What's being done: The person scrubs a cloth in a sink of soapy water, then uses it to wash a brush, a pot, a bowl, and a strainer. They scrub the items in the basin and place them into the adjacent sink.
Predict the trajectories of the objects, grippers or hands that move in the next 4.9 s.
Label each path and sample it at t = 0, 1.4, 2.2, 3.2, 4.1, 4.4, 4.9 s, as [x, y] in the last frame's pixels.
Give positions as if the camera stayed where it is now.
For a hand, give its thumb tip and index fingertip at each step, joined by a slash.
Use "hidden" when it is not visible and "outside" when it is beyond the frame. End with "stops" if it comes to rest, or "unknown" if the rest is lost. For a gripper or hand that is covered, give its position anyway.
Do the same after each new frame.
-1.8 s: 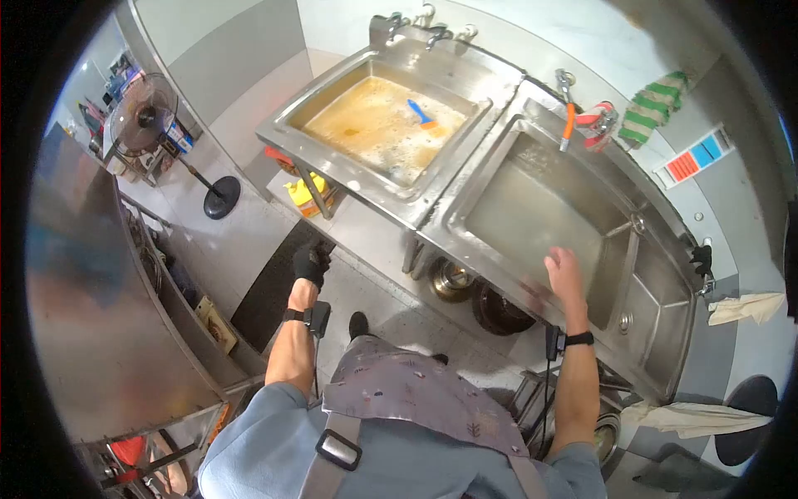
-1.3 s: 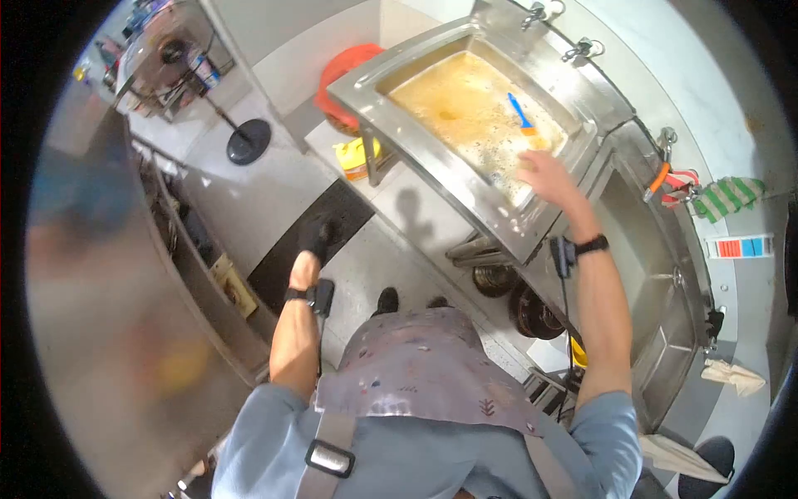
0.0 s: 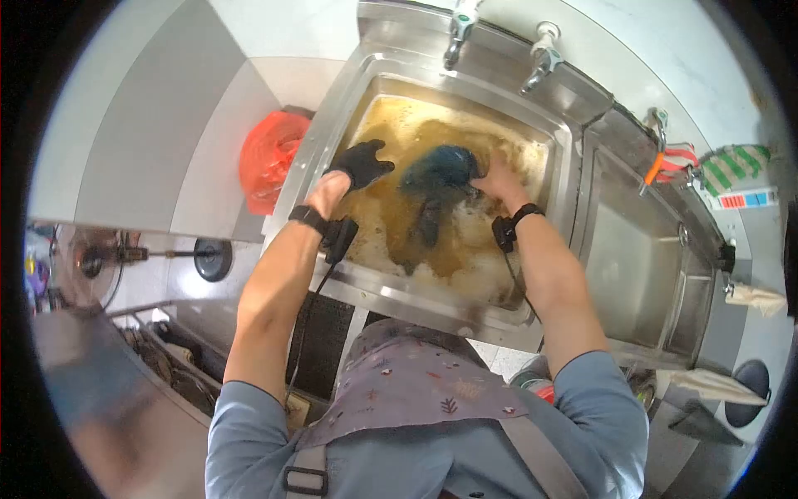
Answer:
brush with blue handle and orange head: hidden hidden [533, 224] [463, 215] [462, 206] [469, 208] [462, 206]
dark blue-green cloth: [439, 172] [439, 187] [423, 225] hidden hidden hidden hidden
left hand: [392, 165]/[381, 143] [373, 201]/[371, 192] [414, 205]/[417, 201] [450, 193]/[447, 193] [455, 195]/[454, 192] stops
right hand: [474, 179]/[495, 143] [474, 247]/[483, 236] [498, 246]/[497, 245] [469, 216]/[477, 218] [466, 211]/[477, 206] [468, 216]/[469, 211] [465, 220]/[472, 217]

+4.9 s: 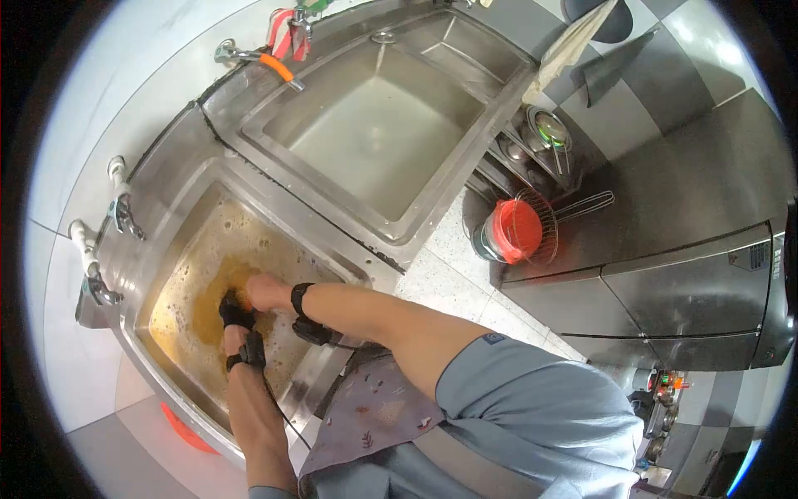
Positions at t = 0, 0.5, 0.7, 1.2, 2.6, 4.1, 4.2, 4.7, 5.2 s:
brush with blue handle and orange head: [244, 301] [244, 291] [247, 291] [246, 289] [250, 283] [244, 288] [248, 285] [245, 286] [246, 279]
left hand: [247, 293]/[246, 288] [252, 293]/[239, 276] [250, 288]/[238, 274] [235, 289]/[233, 281] [246, 283]/[238, 277] [250, 287]/[242, 278] [229, 284]/[229, 272] [222, 282]/[228, 275] [244, 286]/[241, 275]
right hand: [256, 303]/[257, 294] [248, 295]/[254, 288] [251, 293]/[253, 282] [249, 291]/[250, 277] [249, 289]/[252, 279] [247, 289]/[246, 275] [250, 289]/[254, 278] [248, 290]/[255, 282] [248, 281]/[253, 278]

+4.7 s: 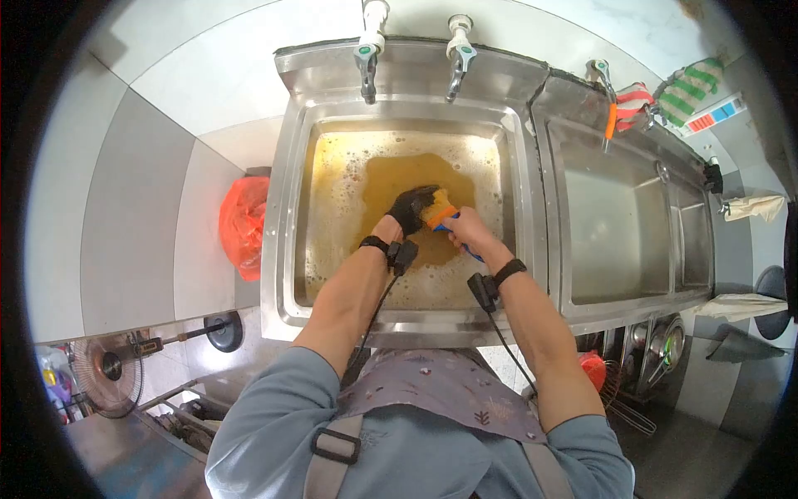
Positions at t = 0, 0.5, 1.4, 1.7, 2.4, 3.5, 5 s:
left hand: [428, 191]/[437, 193] [432, 212]/[438, 202] [421, 216]/[420, 208] [437, 211]/[436, 202] [439, 209]/[439, 196] [431, 194]/[433, 190] [436, 204]/[439, 206]
right hand: [445, 222]/[452, 223] [450, 217]/[452, 218] [448, 221]/[448, 219] [450, 219]/[451, 218] [447, 222]/[444, 210] [460, 221]/[450, 198] [445, 224]/[448, 222]

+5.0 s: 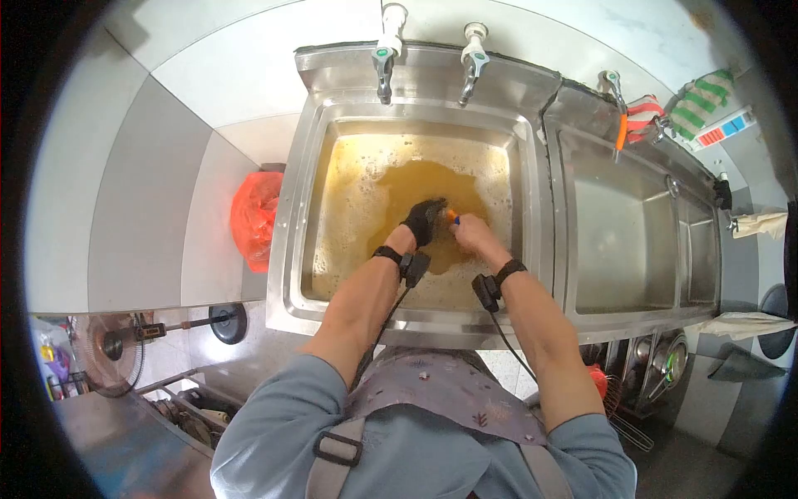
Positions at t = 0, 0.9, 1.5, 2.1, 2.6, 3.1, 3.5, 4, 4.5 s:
brush with blue handle and orange head: [451, 218] [437, 222] [447, 222] [455, 215] [449, 198] [466, 158] [490, 205] [529, 217] [523, 222]
left hand: [447, 208]/[449, 210] [427, 215]/[427, 211] [434, 217]/[437, 208] [429, 205]/[426, 203] [420, 218]/[419, 217] [403, 175]/[405, 174] [399, 217]/[401, 217] [410, 241]/[405, 232] [494, 303]/[479, 295]
right hand: [454, 227]/[457, 225] [441, 226]/[449, 228] [442, 222]/[444, 232] [462, 223]/[461, 212] [470, 214]/[456, 196] [482, 199]/[470, 174] [499, 217]/[490, 202] [561, 264]/[535, 248] [586, 280]/[567, 271]

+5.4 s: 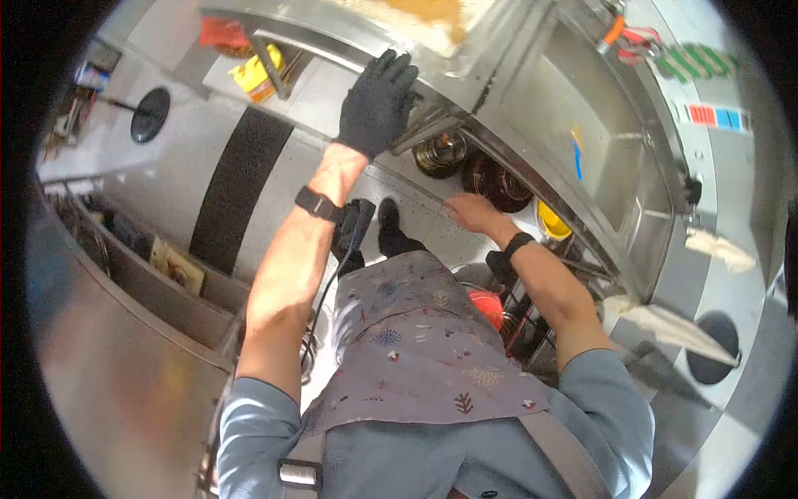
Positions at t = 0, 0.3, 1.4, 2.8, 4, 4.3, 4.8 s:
wide steel bowl: [439, 155] [439, 155] [421, 172] [273, 38] outside hidden hidden
steel pot with yellow-stained base: [445, 147] [445, 147] [435, 166] [210, 21] outside outside outside
wooden-handled brush: hidden hidden [441, 157] [181, 52] outside hidden hidden
left hand: [409, 93]/[414, 69] [352, 176]/[344, 169] [404, 197]/[398, 195] [173, 87]/[177, 69] outside outside outside
right hand: [451, 213]/[448, 204] [443, 206]/[444, 208] [428, 192]/[428, 192] [320, 33]/[309, 32] outside [401, 12]/[418, 16] [402, 16]/[408, 17]

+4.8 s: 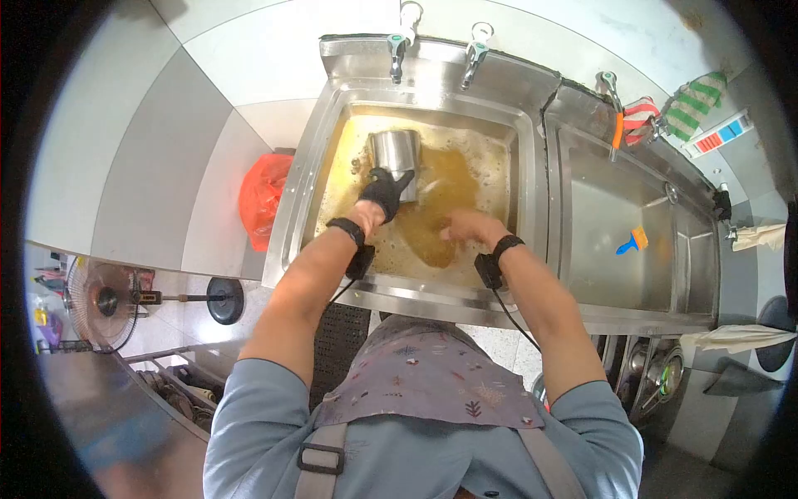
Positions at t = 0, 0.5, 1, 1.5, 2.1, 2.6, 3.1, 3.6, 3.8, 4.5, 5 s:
dark blue-green cloth: hidden hidden [440, 210] [418, 219] [463, 230] [463, 230] hidden hidden hidden hidden [432, 203]
steel pot with yellow-stained base: [395, 157] [387, 145] [387, 145] [391, 134] [429, 149] [443, 162] [442, 161] [439, 139] [437, 136] [464, 166] [443, 168]
small shiny steel pot: hidden hidden hidden hidden hidden hidden [412, 172] [409, 167] [406, 170] [388, 173] [386, 162]
left hand: [389, 196]/[406, 170] [381, 216]/[384, 195] [377, 183]/[371, 175] [372, 134]/[365, 136] [419, 149]/[415, 129] [403, 183]/[402, 173] [411, 165]/[400, 170] [397, 157]/[394, 162] [392, 160]/[388, 159] [391, 214]/[387, 208] [379, 145]/[375, 154]
right hand: [447, 239]/[449, 229] [427, 246]/[428, 225] [478, 180]/[483, 176] [456, 230]/[458, 226] [466, 148]/[466, 151] [449, 161]/[479, 154] [441, 166]/[469, 148] [447, 175]/[469, 143] [448, 166]/[472, 141] [476, 183]/[473, 188] [442, 217]/[454, 208]

